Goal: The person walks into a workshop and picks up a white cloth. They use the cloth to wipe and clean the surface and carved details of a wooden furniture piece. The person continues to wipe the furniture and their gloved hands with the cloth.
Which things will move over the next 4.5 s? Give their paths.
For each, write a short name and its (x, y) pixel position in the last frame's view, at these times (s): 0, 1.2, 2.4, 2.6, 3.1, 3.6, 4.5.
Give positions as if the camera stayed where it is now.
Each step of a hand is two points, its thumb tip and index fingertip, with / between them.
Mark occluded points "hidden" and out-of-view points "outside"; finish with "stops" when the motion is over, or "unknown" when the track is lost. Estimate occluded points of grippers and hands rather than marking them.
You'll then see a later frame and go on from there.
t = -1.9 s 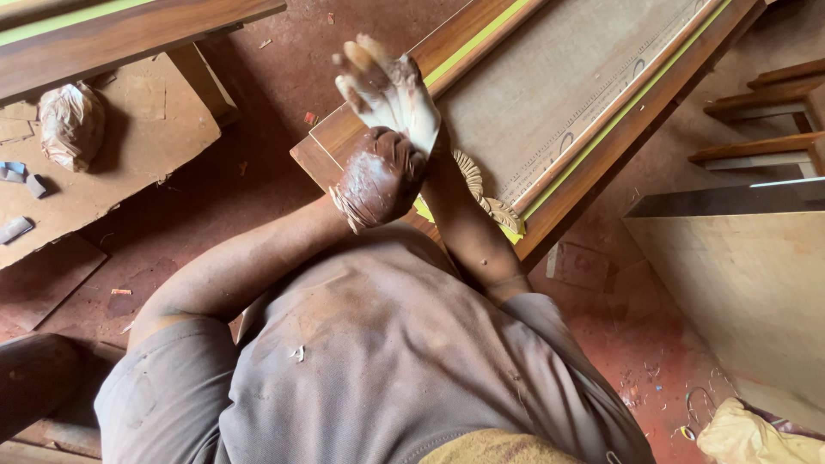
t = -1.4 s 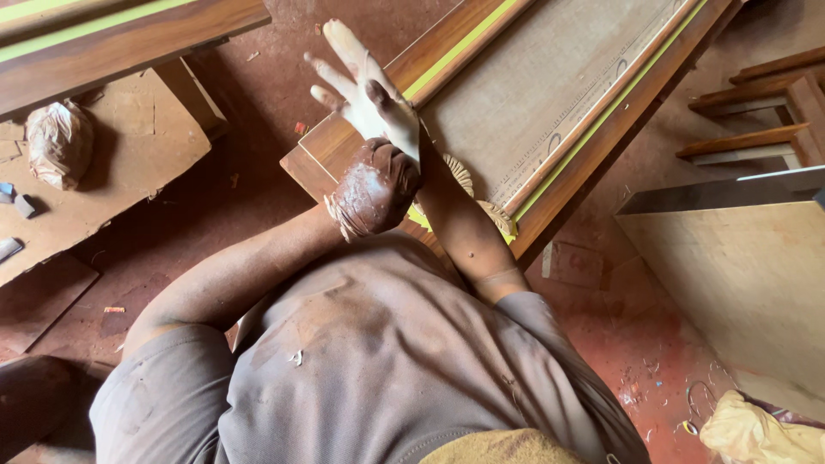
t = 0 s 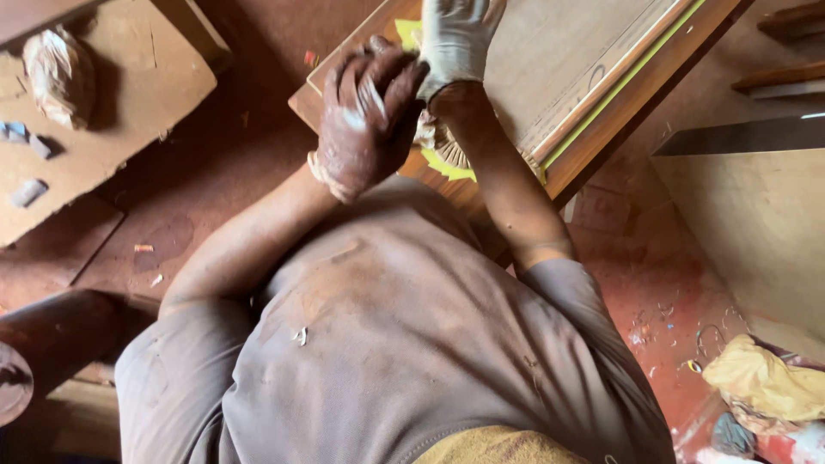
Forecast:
left hand: (415, 107)/(420, 69) (401, 102)/(393, 88) (394, 60)/(371, 53) (395, 66)/(392, 75) (384, 62)/(367, 32) (401, 94)/(398, 107) (397, 72)/(419, 80)
right hand: (422, 71)/outside (367, 108)/(366, 62) (356, 125)/(368, 60) (352, 125)/(365, 58) (351, 103)/(376, 45) (362, 98)/(384, 55) (391, 50)/outside

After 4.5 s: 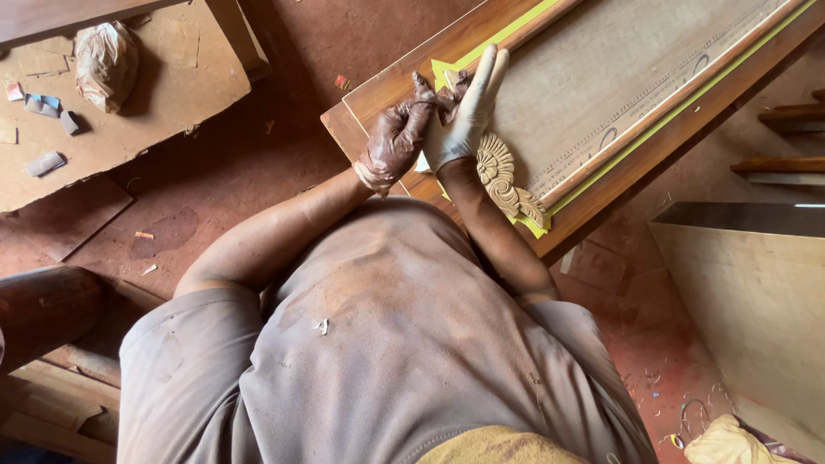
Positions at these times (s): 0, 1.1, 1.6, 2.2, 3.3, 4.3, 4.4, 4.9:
left hand: (429, 103)/(447, 113) (440, 118)/(444, 103) (439, 122)/(441, 113) (437, 132)/(443, 123) (416, 133)/(403, 121) (391, 139)/(377, 117) (389, 121)/(382, 100) (427, 161)/(427, 150)
right hand: (426, 83)/(497, 45) (435, 42)/(500, 5) (431, 58)/(493, 9) (418, 69)/(473, 21) (401, 116)/(418, 82) (375, 133)/(379, 122) (375, 139)/(379, 127) (384, 156)/(391, 141)

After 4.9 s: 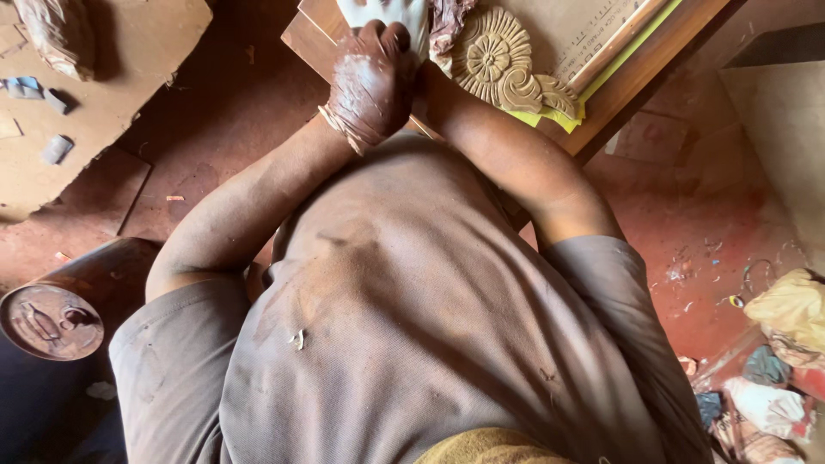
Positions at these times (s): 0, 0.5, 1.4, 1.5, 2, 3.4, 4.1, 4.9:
left hand: (409, 68)/(406, 54) (432, 68)/(445, 35) outside outside outside (403, 11)/outside (452, 56)/(443, 4) (491, 86)/(470, 50)
right hand: (369, 64)/(373, 41) (369, 33)/(372, 5) (434, 46)/outside (438, 56)/outside (482, 20)/outside (469, 46)/outside outside outside

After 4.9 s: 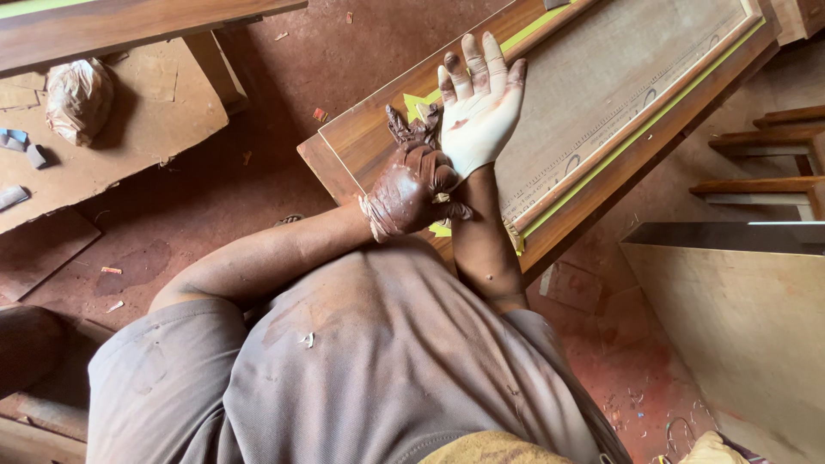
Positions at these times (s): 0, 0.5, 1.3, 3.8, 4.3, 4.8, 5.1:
brown-stained white latex glove: (416, 126) (416, 126) hidden (417, 191) (439, 167) (392, 186) (368, 187)
left hand: (461, 207)/(449, 181) (440, 162)/(431, 150) (457, 145)/(460, 126) (344, 205)/(348, 193) (374, 197)/(369, 176) (385, 189)/(386, 176) (367, 178)/(366, 172)

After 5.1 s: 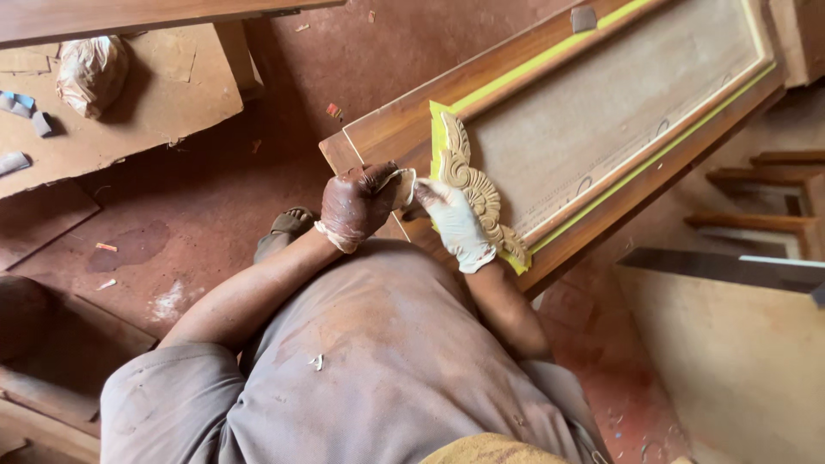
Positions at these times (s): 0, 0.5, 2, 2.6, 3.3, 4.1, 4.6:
brown-stained white latex glove: (406, 189) (410, 186) (254, 213) (281, 235) (291, 232) (120, 284) outside
left hand: (398, 180)/(398, 174) (404, 189)/(405, 178) (231, 214)/(234, 217) (261, 243)/(258, 235) (323, 254)/(322, 256) (208, 305)/(199, 302) (141, 338)/(75, 337)
right hand: (417, 189)/(407, 182) (424, 186)/(421, 165) (260, 196)/(233, 170) (280, 219)/(271, 237) (305, 223)/(281, 224) (127, 279)/(99, 287) (58, 316)/(27, 314)

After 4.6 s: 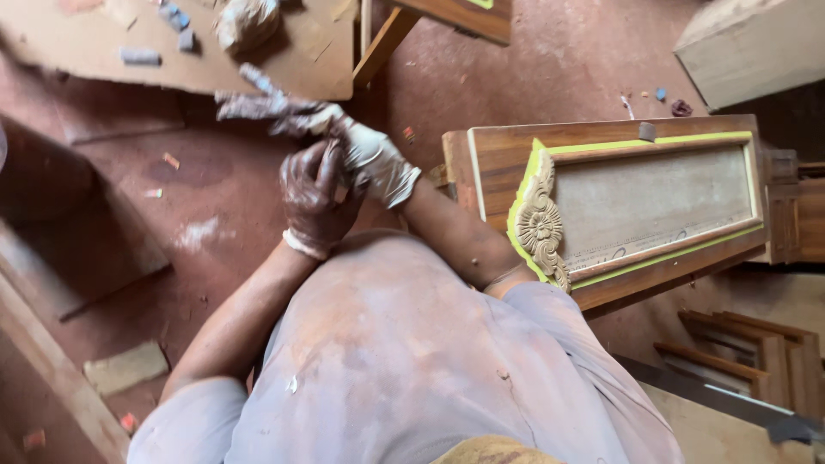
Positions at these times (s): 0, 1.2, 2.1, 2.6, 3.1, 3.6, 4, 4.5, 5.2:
brown-stained white latex glove: (294, 115) (289, 160) (323, 148) (337, 165) (331, 177) (264, 160) (133, 220) (154, 235) (201, 241)
left hand: (361, 178)/(343, 148) (276, 164)/(262, 152) (353, 180)/(335, 161) (376, 176)/(372, 168) (376, 188)/(379, 179) (336, 189)/(334, 180) (249, 232)/(233, 219) (153, 279)/(119, 281) (153, 264)/(162, 271)
right hand: (324, 133)/(301, 123) (297, 156)/(271, 148) (331, 134)/(303, 134) (350, 160)/(332, 162) (335, 185)/(311, 183) (264, 167)/(223, 161) (143, 222)/(100, 229) (139, 195)/(105, 222) (229, 234)/(199, 243)

